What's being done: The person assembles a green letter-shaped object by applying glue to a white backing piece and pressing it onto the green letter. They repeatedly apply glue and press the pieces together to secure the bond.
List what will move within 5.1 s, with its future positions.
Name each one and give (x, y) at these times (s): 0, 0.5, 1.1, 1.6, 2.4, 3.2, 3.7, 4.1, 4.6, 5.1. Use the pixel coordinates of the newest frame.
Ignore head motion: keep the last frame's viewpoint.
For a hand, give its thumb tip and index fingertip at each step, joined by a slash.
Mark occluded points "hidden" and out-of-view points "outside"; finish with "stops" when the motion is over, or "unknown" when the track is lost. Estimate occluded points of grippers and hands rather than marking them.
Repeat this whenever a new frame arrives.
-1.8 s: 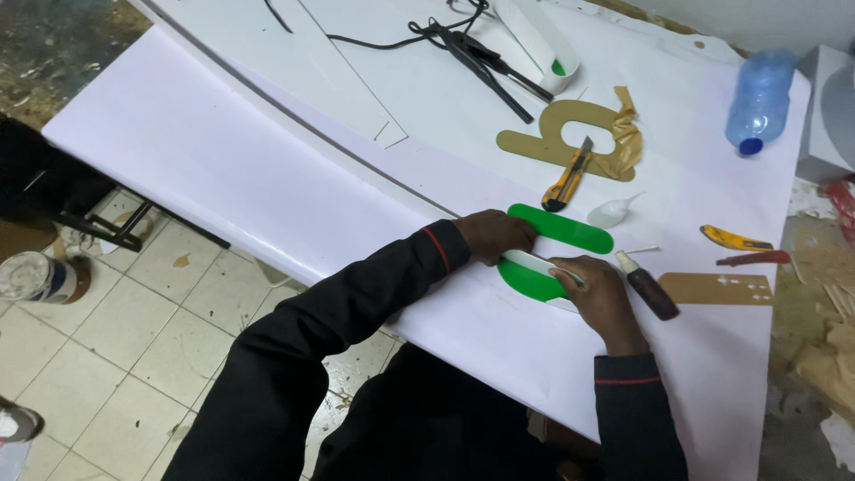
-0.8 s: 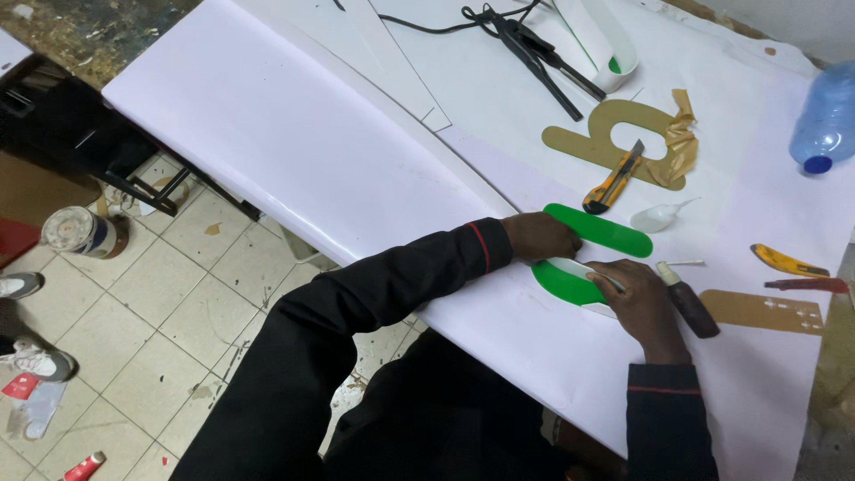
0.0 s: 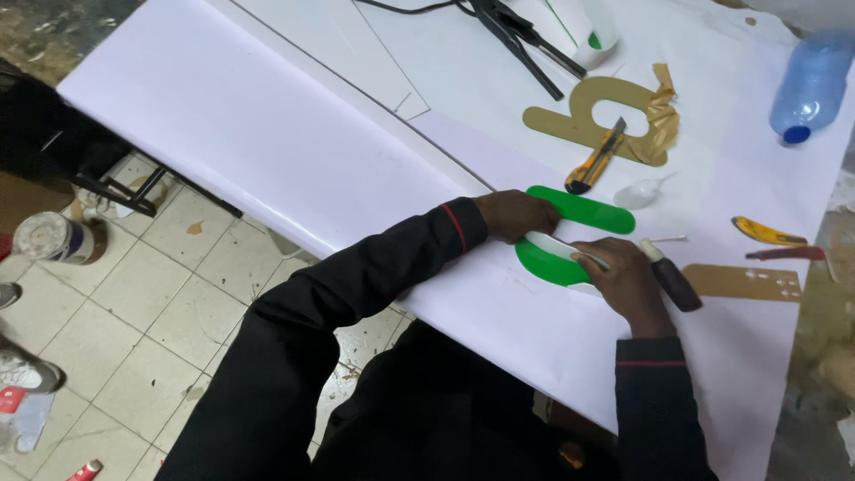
green letter cutout: (554, 242) (561, 238) (562, 241) (567, 243) (589, 240) (591, 222) (581, 222) (581, 216) (582, 217) (580, 228)
long white strip: (407, 138) (432, 126) (440, 128) (444, 133) (442, 206) (460, 213) (455, 222) (464, 224) (470, 222) (477, 235)
left hand: (522, 233)/(549, 238) (534, 228)/(554, 239) (540, 227)/(553, 234) (536, 236)/(553, 238) (548, 276)/(570, 257) (562, 249)/(575, 246) (551, 254)/(567, 253) (568, 259)/(564, 257) (568, 256)/(573, 253) (570, 254)/(575, 253)
right hand: (575, 257)/(568, 246) (583, 255)/(573, 242) (582, 259)/(577, 246) (631, 267)/(638, 255) (639, 224)/(664, 209) (623, 217)/(659, 186) (621, 218)/(653, 188) (623, 209)/(642, 201) (627, 217)/(629, 220) (615, 260)/(606, 255)

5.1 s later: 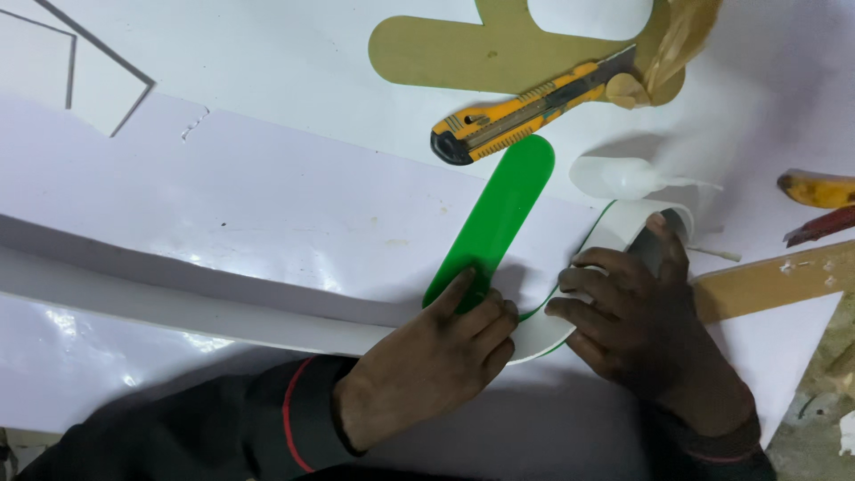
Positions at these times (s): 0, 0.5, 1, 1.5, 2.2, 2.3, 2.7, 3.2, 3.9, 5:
green letter cutout: (512, 263) (512, 262) (511, 261) (517, 257) (519, 254) (520, 254) (518, 254) (520, 254) (516, 256) (532, 277)
long white strip: (334, 334) (343, 332) (352, 283) (374, 265) (378, 260) (383, 261) (379, 262) (383, 262) (381, 263) (371, 245)
left hand: (494, 349)/(505, 331) (491, 351)/(512, 323) (497, 342)/(497, 328) (501, 323)/(496, 328) (508, 313)/(508, 306) (507, 312)/(518, 301) (510, 312)/(511, 306) (513, 313)/(512, 309) (518, 316)/(508, 314) (502, 314)/(495, 313)
right hand: (571, 315)/(556, 311) (557, 295)/(552, 307) (556, 306)/(547, 304) (559, 302)/(553, 306) (558, 315)/(553, 314) (559, 292)/(559, 309) (560, 306)/(554, 314) (561, 311)/(551, 306) (563, 308)/(554, 305) (639, 247)/(700, 211)

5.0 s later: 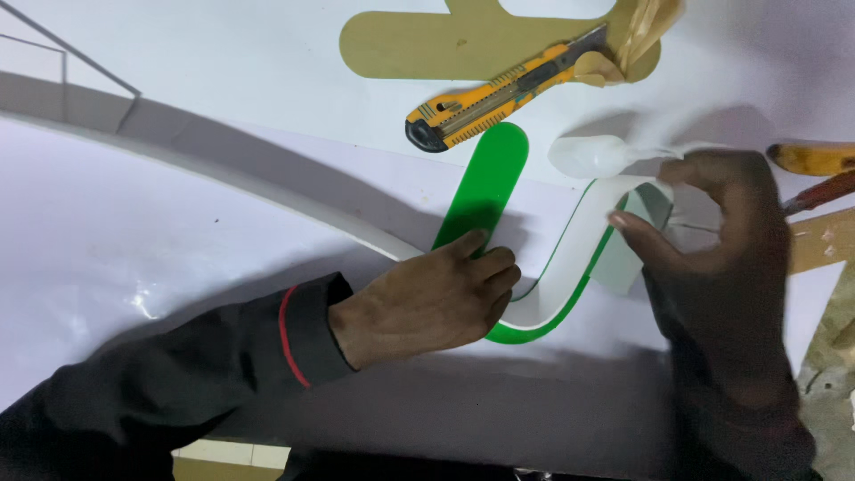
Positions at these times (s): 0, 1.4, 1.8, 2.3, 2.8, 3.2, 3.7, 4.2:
green letter cutout: (514, 254) (518, 277) stops
long white strip: (354, 230) (279, 182) (269, 182) (265, 181) (264, 179) (265, 176) (267, 178) (271, 173)
translucent white glue bottle: (597, 156) (580, 368) (567, 375) (554, 378) (528, 369) (529, 369) (580, 363) (804, 308)
left hand: (486, 291)/(480, 291) (447, 275)/(475, 278) stops
right hand: (615, 216)/(674, 175) (569, 366)/(594, 353) (558, 367)/(587, 356) (541, 369)/(575, 358) (512, 362)/(548, 351) (512, 360)/(550, 351) (565, 353)/(601, 348) (776, 286)/(841, 313)

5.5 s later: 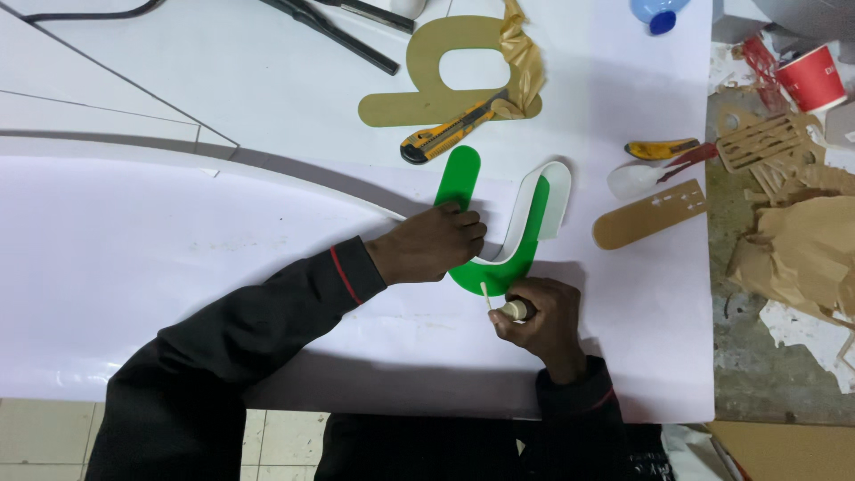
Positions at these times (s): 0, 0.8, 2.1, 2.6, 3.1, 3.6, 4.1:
green letter cutout: (494, 240) (496, 236) (476, 216) (480, 219) stops
long white strip: (325, 187) (328, 193) (374, 220) (371, 217) (370, 213) stops
dark brown spray bottle: (518, 310) (621, 212) (580, 204) stops
left hand: (444, 251)/(465, 249) (444, 253)/(464, 250) (478, 246)/(479, 244) (467, 227)/(474, 223) (471, 242)/(476, 237) stops
right hand: (484, 312)/(509, 302) (618, 204)/(629, 209) (494, 257)/(499, 255) (501, 272)/(493, 268) (499, 262)/(493, 262) (499, 270)/(493, 268) (500, 272)/(498, 265)

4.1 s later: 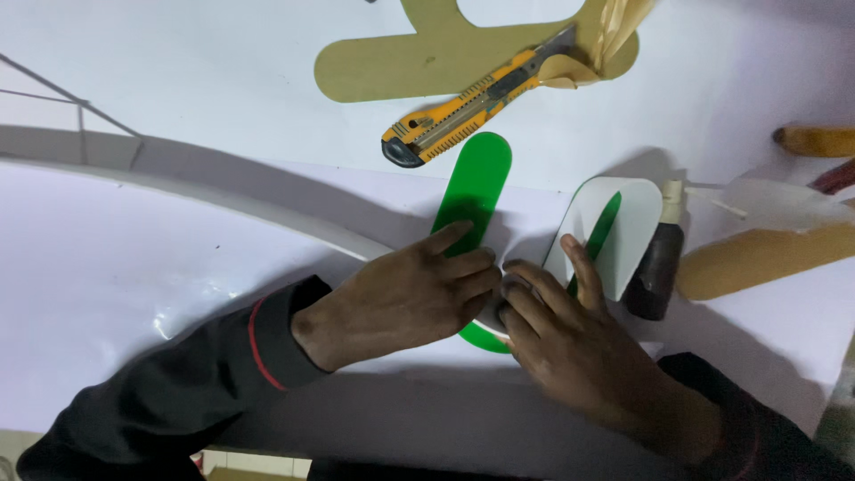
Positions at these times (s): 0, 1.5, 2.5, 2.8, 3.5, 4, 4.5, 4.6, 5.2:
green letter cutout: (493, 255) (489, 260) (511, 290) (511, 295) (509, 285) (524, 255) (527, 247) (526, 248) (534, 227)
long white strip: (327, 234) (224, 253) (246, 264) (243, 245) (249, 175) (268, 262) (296, 269) (300, 272) (336, 295)
left hand: (470, 294)/(478, 289) (471, 283)/(502, 246) (474, 278)/(483, 276) (479, 279)/(487, 277) (437, 259)/(444, 239) (439, 282)/(457, 265) (435, 287)/(444, 292) (438, 289)/(445, 298) (485, 288)/(487, 294)
right hand: (513, 330)/(512, 318) (527, 272)/(522, 262) (544, 278)/(558, 277) (542, 277)/(553, 276) (548, 283)/(550, 280) (592, 276)/(537, 269) (592, 250)/(573, 270) (593, 253)/(584, 244) (594, 257)/(588, 253)

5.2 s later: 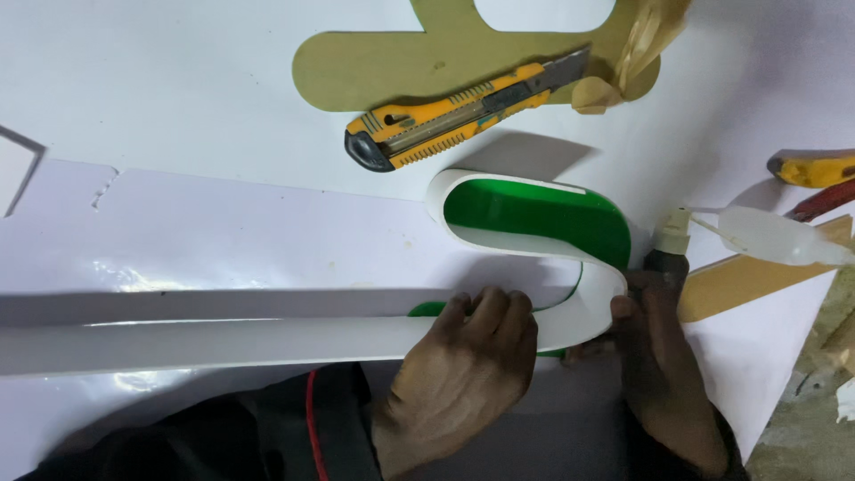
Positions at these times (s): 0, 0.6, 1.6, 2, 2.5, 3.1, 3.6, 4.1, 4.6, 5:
green letter cutout: (554, 262) (546, 263) (544, 264) (541, 265) (543, 262) (542, 260) (554, 264) (570, 285) (573, 291) (572, 293)
long white strip: (334, 339) (337, 342) (342, 341) (348, 340) (347, 340) (346, 340) (348, 334) (365, 354) (373, 373) (374, 370)
translucent white glue bottle: (772, 237) (772, 237) (772, 237) (772, 237) (772, 237) (772, 237) (772, 237) (726, 274) (707, 338) (689, 337)
left hand: (509, 332)/(509, 337) (531, 331)/(529, 324) (555, 342)/(545, 344) (553, 330)/(542, 336) (542, 327)/(538, 318) (549, 326)/(544, 310) (536, 321)/(533, 333) (555, 337)/(543, 326) (567, 338)/(546, 327) (566, 343)/(545, 331)
right hand: (619, 297)/(602, 285) (612, 304)/(597, 301) (616, 308)/(596, 284) (618, 311)/(595, 275) (613, 306)/(596, 292) (622, 305)/(604, 301) outside (730, 303)/(752, 289) (722, 367)/(733, 354) (698, 360)/(713, 346)

